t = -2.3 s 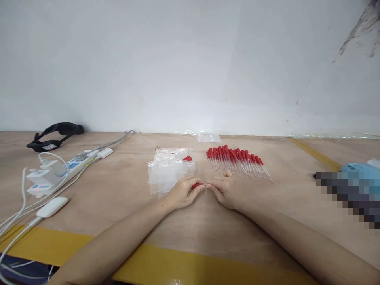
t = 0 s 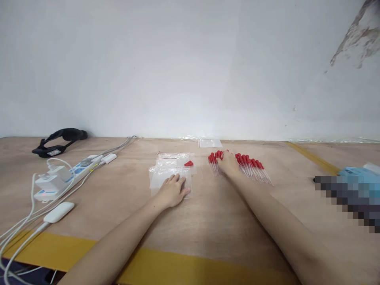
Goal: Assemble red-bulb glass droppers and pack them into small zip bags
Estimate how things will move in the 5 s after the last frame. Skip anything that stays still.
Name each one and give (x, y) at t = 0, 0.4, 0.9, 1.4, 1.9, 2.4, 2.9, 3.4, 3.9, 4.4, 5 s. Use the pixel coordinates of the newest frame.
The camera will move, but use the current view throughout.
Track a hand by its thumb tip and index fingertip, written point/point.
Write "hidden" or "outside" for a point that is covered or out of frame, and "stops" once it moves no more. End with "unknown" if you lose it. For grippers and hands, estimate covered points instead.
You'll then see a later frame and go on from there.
red rubber bulb: (190, 162) (190, 162) (189, 162) (191, 161) (198, 179) (197, 180) (199, 186) (199, 190) (200, 187) (218, 151) hidden
clear glass dropper tube: hidden hidden hidden (214, 170) (209, 179) (208, 182) (209, 187) (209, 190) (208, 187) (222, 161) hidden
left hand: (189, 188)/(186, 181) (185, 169)/(186, 167) (189, 163)/(191, 162) (191, 164)/(194, 162) (199, 180)/(199, 176) (201, 183)/(201, 181) (202, 188)/(204, 188) (204, 192)/(205, 191) (203, 190)/(205, 189) (191, 186)/(191, 175) (191, 186)/(191, 177)
right hand: (219, 159)/(222, 158) (209, 165)/(211, 165) (209, 166)/(209, 166) (218, 172)/(216, 172) (216, 183)/(213, 182) (213, 187)/(210, 187) (214, 188)/(209, 190) (213, 189)/(212, 193) (210, 187)/(210, 196) (221, 160)/(223, 165) (206, 165)/(209, 169)

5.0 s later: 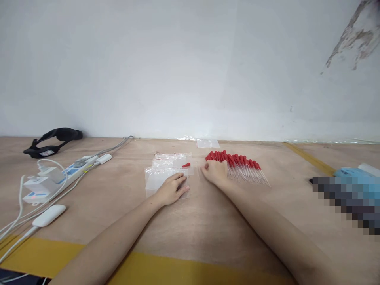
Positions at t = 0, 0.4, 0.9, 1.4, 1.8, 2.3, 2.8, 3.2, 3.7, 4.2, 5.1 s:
red rubber bulb: (186, 165) (186, 165) (189, 162) (192, 181) (196, 180) (196, 182) (198, 189) (198, 190) (198, 191) (220, 158) hidden
clear glass dropper tube: hidden hidden (208, 176) (211, 179) (208, 182) (207, 185) (208, 190) (207, 189) (207, 189) (223, 168) hidden
left hand: (188, 187)/(188, 177) (185, 169)/(185, 167) (190, 162)/(190, 162) (197, 183)/(195, 182) (197, 182)/(200, 180) (199, 185)/(199, 183) (200, 189)/(203, 191) (202, 191)/(203, 191) (201, 192)/(203, 191) (191, 186)/(191, 172) (190, 179)/(189, 176)
right hand: (203, 166)/(207, 169) (198, 169)/(200, 172) (214, 178)/(213, 175) (218, 183)/(216, 184) (215, 185)/(213, 186) (213, 188)/(212, 190) (214, 189)/(213, 193) (214, 189)/(213, 193) (209, 189)/(211, 197) (224, 170)/(224, 176) (218, 181)/(218, 179)

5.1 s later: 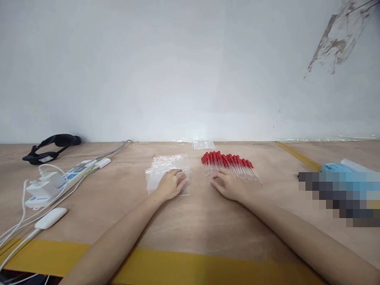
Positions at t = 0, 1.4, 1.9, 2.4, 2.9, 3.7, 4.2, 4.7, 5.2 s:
small clear zip bag: (179, 184) (200, 198) (201, 198) (206, 196) (209, 198) (212, 201) (213, 200) stops
red-bulb glass dropper: hidden hidden hidden hidden (230, 165) (236, 172) (233, 183) (219, 194) (213, 195)
left hand: (187, 179)/(186, 176) (204, 210)/(203, 188) (202, 208)/(207, 188) (196, 203)/(202, 187) (197, 207)/(203, 191) (198, 208)/(203, 193) (198, 207)/(204, 192) stops
right hand: (213, 180)/(213, 179) (220, 208)/(212, 192) (221, 226)/(206, 204) (223, 216)/(210, 203) (229, 165)/(228, 163) (237, 165)/(241, 155) (236, 179)/(241, 176) (228, 198)/(229, 194) (223, 196)/(221, 197)

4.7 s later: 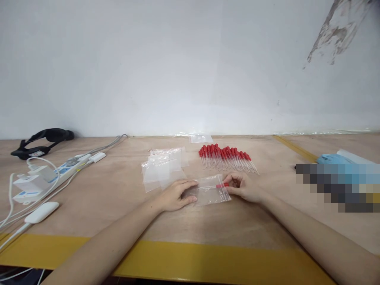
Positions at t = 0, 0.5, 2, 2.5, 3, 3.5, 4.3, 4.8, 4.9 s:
red-bulb glass dropper: (216, 186) (210, 187) (208, 189) (207, 189) (207, 190) stops
red-bulb glass dropper: hidden hidden (237, 155) (223, 178) (208, 187) stops
red-bulb glass dropper: hidden hidden hidden hidden hidden (220, 154) (237, 159) (229, 178) (229, 179)
right hand: (225, 190)/(226, 186) (220, 188)/(218, 189) (239, 143)/(243, 143) (230, 173)/(234, 173) (222, 186)/(218, 187) (218, 151)/(217, 150) (238, 151)/(242, 147) (234, 172)/(239, 171) (235, 172)/(239, 172)

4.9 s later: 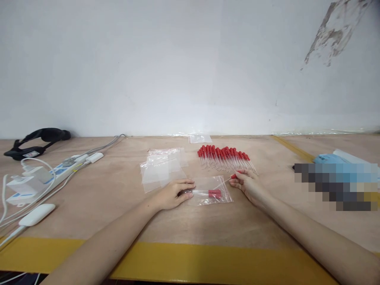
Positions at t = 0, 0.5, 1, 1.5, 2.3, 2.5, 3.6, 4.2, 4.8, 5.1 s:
red-bulb glass dropper: (229, 179) (211, 186) (206, 187) stops
red-bulb glass dropper: hidden hidden hidden (216, 153) (236, 170) (244, 167) (212, 184) (206, 186) stops
red-bulb glass dropper: hidden hidden hidden hidden hidden hidden hidden hidden (207, 153) (230, 156)
left hand: (192, 194)/(198, 186) (193, 195)/(197, 182) (192, 193)/(189, 193) (192, 195)/(196, 187) (192, 194)/(198, 187) (192, 194)/(198, 187) (192, 195)/(197, 182) (192, 194)/(191, 191) (192, 192)/(191, 193) (192, 195)/(198, 187)
right hand: (234, 172)/(238, 172) (222, 185)/(222, 185) (225, 160)/(223, 160) (216, 154)/(216, 153) (235, 168)/(243, 160) (241, 167)/(248, 158) (222, 184)/(223, 182) (219, 161)/(218, 161) (204, 151)/(205, 153) (225, 156)/(230, 147)

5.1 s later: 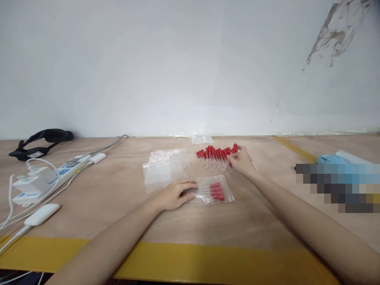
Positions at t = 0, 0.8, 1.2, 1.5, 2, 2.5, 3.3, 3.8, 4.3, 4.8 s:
small clear zip bag: (213, 191) (213, 189) (212, 189) (213, 188) (212, 188) (202, 155) (183, 164) stops
red-bulb glass dropper: (232, 157) (221, 178) (211, 182) (209, 182) hidden hidden hidden hidden hidden hidden
small clear zip bag: hidden hidden hidden hidden hidden (169, 179) (181, 190) (161, 176) (210, 189) (212, 188)
red-bulb glass dropper: hidden hidden hidden hidden hidden hidden (209, 154) (217, 148) (244, 173) (240, 174)
left hand: (195, 195)/(200, 187) (195, 195)/(199, 181) (195, 195)/(199, 181) (195, 195)/(200, 180) (195, 195)/(200, 181) (181, 180)/(177, 171) (190, 197)/(191, 189) (165, 170)/(164, 176) (199, 192)/(209, 192) (204, 201)/(209, 191)
right hand: (227, 157)/(232, 148) (224, 178)/(225, 175) (219, 180)/(223, 178) (218, 179)/(220, 181) (218, 179)/(222, 183) (214, 149)/(213, 151) (205, 153)/(208, 153) (215, 149)/(216, 153) (238, 173)/(249, 163) (242, 168)/(250, 168)

